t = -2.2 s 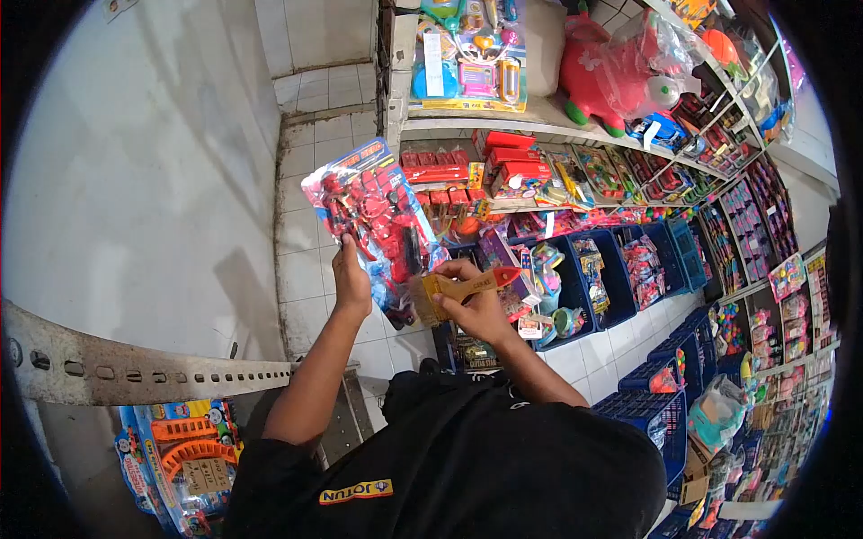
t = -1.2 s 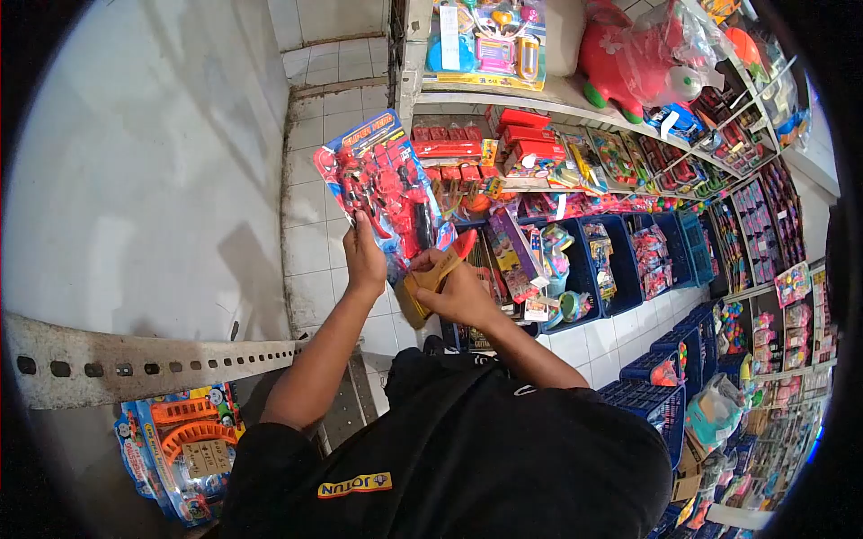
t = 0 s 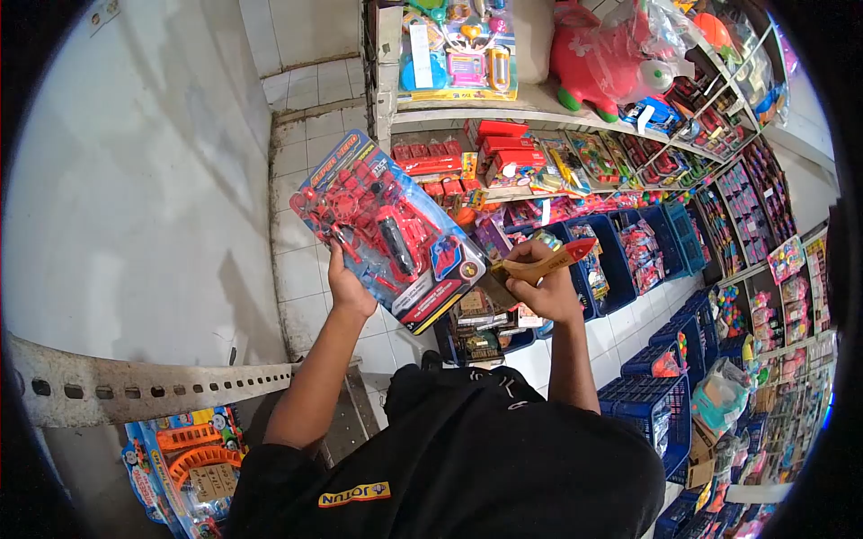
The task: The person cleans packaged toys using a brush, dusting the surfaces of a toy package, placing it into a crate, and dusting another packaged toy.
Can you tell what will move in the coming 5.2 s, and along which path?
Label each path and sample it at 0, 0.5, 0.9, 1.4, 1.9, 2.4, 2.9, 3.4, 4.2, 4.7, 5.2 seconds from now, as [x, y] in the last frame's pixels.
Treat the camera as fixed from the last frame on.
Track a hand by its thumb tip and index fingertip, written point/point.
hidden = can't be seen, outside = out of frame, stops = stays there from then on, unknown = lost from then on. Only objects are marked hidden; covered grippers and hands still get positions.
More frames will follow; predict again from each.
wooden paintbrush with red tip: [531, 271] [519, 262] [500, 253] [488, 254] [476, 272] [480, 272] [453, 299] [426, 297] [464, 330] [530, 308] [477, 247]
red superhero toy blister pack: [387, 229] [398, 235] [403, 236] [391, 231] [394, 229] [399, 226] [371, 218] [372, 207] [377, 222] [389, 230] [417, 245]
left hand: [333, 235]/[360, 217] [351, 236]/[381, 225] [355, 237]/[383, 231] [350, 235]/[374, 226] [358, 238]/[379, 237] [363, 242]/[382, 250] [337, 233]/[355, 225] [349, 239]/[366, 258] [330, 236]/[351, 222] [346, 235]/[372, 231] [380, 245]/[387, 271]
right hand: [512, 284]/[512, 262] [499, 269]/[506, 247] [479, 249]/[493, 225] [466, 255]/[475, 229] [461, 278]/[463, 259] [460, 274]/[466, 259] [432, 302]/[438, 285] [406, 296]/[417, 279] [451, 332]/[451, 318] [508, 302]/[517, 282] [453, 243]/[462, 221]

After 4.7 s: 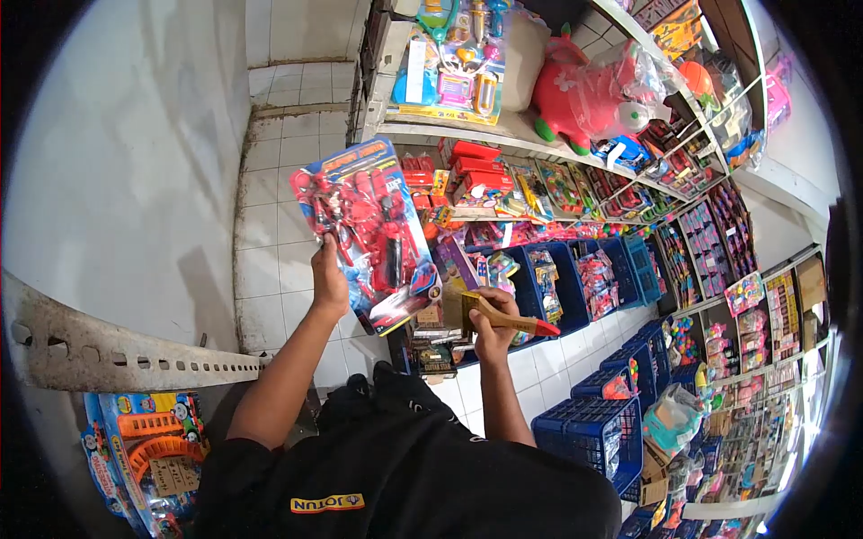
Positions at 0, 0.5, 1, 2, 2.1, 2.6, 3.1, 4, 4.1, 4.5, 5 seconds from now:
wooden paintbrush with red tip: [495, 318] [453, 256] [402, 265] [411, 274] [411, 279] [401, 291] [432, 259] [432, 266] [436, 260] [474, 244] [427, 263]
red superhero toy blister pack: [368, 233] [393, 250] [377, 234] [368, 232] [361, 231] [361, 225] [383, 241] [390, 240] [388, 241] [400, 258] [398, 277]
left hand: [327, 233]/[350, 232] [359, 247]/[362, 272] [343, 239]/[363, 253] [338, 237]/[358, 252] [324, 234]/[351, 244] [331, 231]/[351, 247] [352, 240]/[359, 264] [356, 242]/[359, 270] [358, 243]/[361, 270] [373, 255]/[371, 278] [383, 263]/[380, 279]
right hand: [474, 311]/[484, 293] [431, 251]/[441, 231] [379, 263]/[386, 241] [391, 272]/[397, 250] [391, 277]/[397, 256] [381, 294]/[385, 271] [411, 253]/[421, 232] [410, 265]/[418, 244] [419, 260]/[426, 240] [453, 238]/[464, 219] [416, 261]/[404, 245]

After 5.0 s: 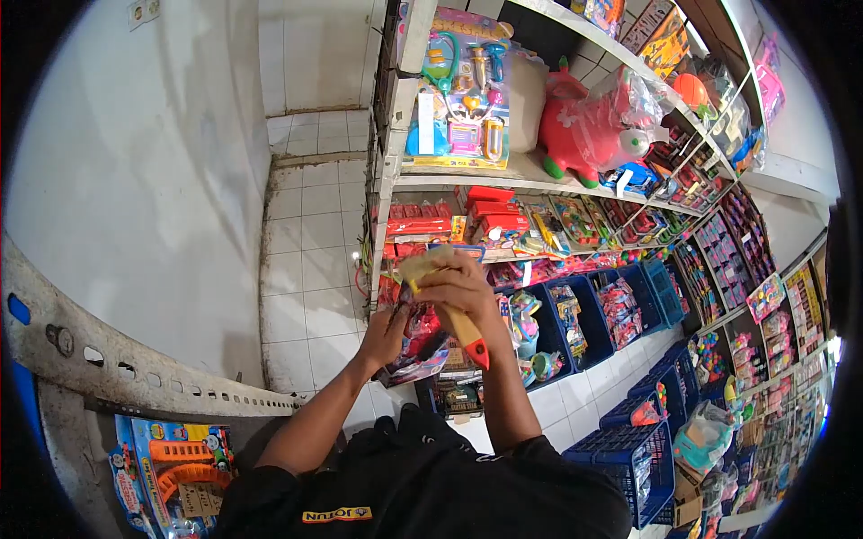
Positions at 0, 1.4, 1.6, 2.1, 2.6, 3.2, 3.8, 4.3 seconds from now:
wooden paintbrush with red tip: [445, 307] [481, 289] [475, 295] [488, 278] [451, 310] [555, 384] [667, 432] [682, 418]
red superhero toy blister pack: [421, 321] [415, 295] [418, 297] [425, 304] [420, 298] [507, 382] [637, 399] [641, 387]
left hand: [406, 308]/[404, 324] [382, 290]/[388, 314] [384, 294]/[387, 314] [400, 304]/[397, 325] [393, 296]/[399, 311] [500, 372]/[487, 388] [631, 388]/[628, 392] [638, 375]/[637, 377]
right hand: [435, 306]/[423, 293] [465, 288]/[468, 270] [462, 296]/[460, 281] [465, 271]/[470, 252] [436, 305]/[433, 289] [548, 388]/[551, 370] [664, 429]/[667, 419] [681, 413]/[684, 408]

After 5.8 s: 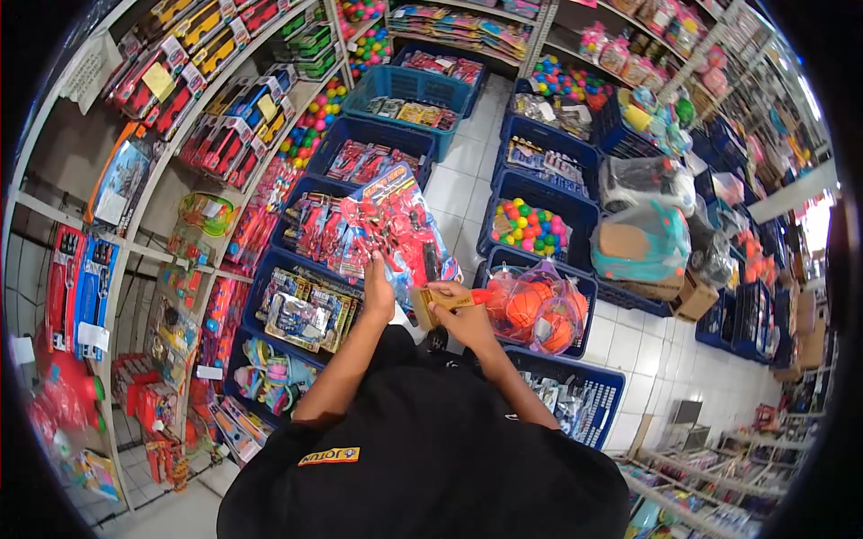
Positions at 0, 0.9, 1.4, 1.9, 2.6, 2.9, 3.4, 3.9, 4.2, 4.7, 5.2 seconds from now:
wooden paintbrush with red tip: [449, 303] [452, 85] [406, 82] [405, 46] [390, 12] [387, 28] [411, 36] [393, 10] [409, 46] [424, 65] [472, 94]
red superhero toy blister pack: [401, 240] [378, 108] [377, 96] [381, 68] [379, 57] [375, 48] [364, 53] [391, 53] [374, 64] [385, 49] [440, 86]
left hand: [371, 253]/[388, 249] [345, 108]/[358, 105] [370, 102]/[347, 107] [361, 75]/[381, 77] [366, 68]/[380, 64] [365, 58]/[380, 54] [357, 63]/[371, 60] [375, 68]/[388, 64] [357, 76]/[369, 71] [386, 58]/[366, 55] [392, 116]/[385, 122]
right hand: [434, 304]/[432, 286] [443, 87]/[441, 79] [402, 81]/[399, 79] [404, 43]/[395, 44] [383, 11]/[381, 11] [382, 29]/[378, 30] [411, 37]/[404, 37] [388, 9]/[385, 8] [404, 46]/[397, 46] [412, 68]/[403, 67] [461, 96]/[459, 94]

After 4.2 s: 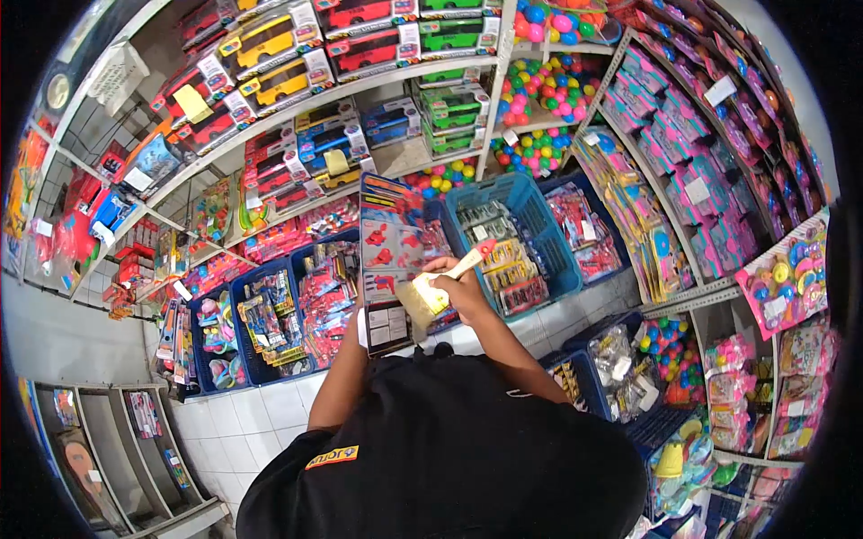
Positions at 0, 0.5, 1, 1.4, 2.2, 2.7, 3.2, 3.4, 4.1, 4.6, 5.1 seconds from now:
wooden paintbrush with red tip: [440, 284] [451, 310] [514, 349] [472, 346] [426, 321] [427, 299] [407, 297] [401, 291] [435, 270] [412, 268] [395, 291]
red superhero toy blister pack: [394, 263] [415, 259] [488, 311] [465, 299] [424, 286] [423, 264] stops
red superhero toy blister pack: hidden hidden [325, 279] [325, 279] [325, 279] [325, 279] [325, 279] [325, 279] [326, 279] [327, 277] [342, 269]
left hand: [364, 261]/[394, 257] [407, 270]/[392, 244] [380, 321]/[379, 313] [387, 336]/[387, 332] [398, 308]/[397, 302] [382, 301]/[381, 295] [349, 286]/[346, 282] [340, 274]/[332, 267] [349, 270]/[337, 259] [345, 273]/[335, 258] [374, 304]/[372, 279]
right hand: [431, 281]/[426, 272] [428, 306]/[431, 288] [502, 339]/[505, 333] [466, 331]/[471, 324] [426, 308]/[430, 304] [426, 284]/[430, 285] [400, 289]/[400, 286] [397, 281]/[399, 278] [418, 269]/[419, 269] [401, 268]/[406, 258] [385, 265]/[386, 262]

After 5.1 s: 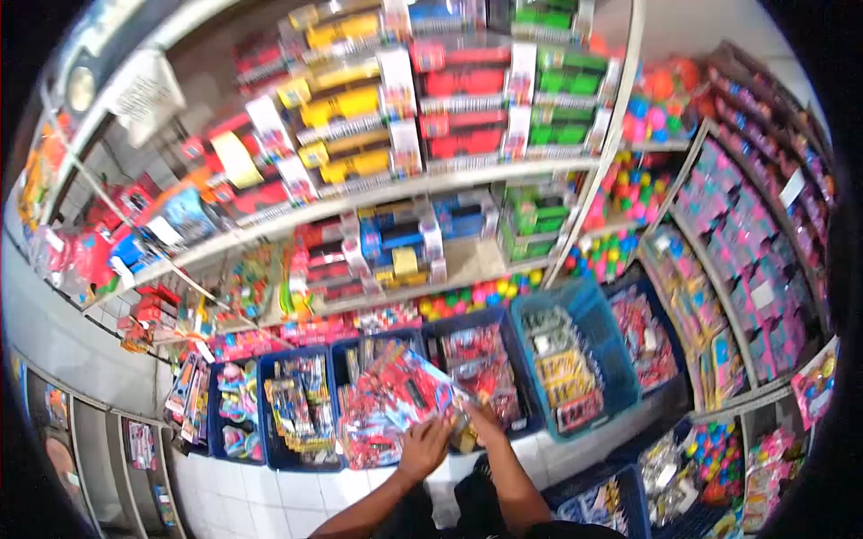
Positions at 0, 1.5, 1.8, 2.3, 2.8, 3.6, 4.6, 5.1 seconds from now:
wooden paintbrush with red tip: [469, 431] [247, 467] [201, 499] [151, 487] [115, 472] [94, 464] [91, 447] [73, 411]
red superhero toy blister pack: [405, 395] [214, 459] [197, 490] [175, 511] [141, 496] [120, 487] [107, 469] [87, 431]
left hand: [444, 446]/[448, 422] [198, 501]/[197, 487] [188, 523]/[189, 513] [169, 535]/[168, 530] [133, 510]/[132, 507] [114, 498]/[113, 496] [99, 475]/[98, 474] [79, 438]/[80, 438]
right hand: [460, 402]/[460, 396] [245, 439]/[228, 446] [194, 499]/[189, 484] [149, 491]/[143, 478] [117, 478]/[110, 470] [95, 468]/[91, 462] [92, 452]/[90, 447] [73, 413]/[72, 408]

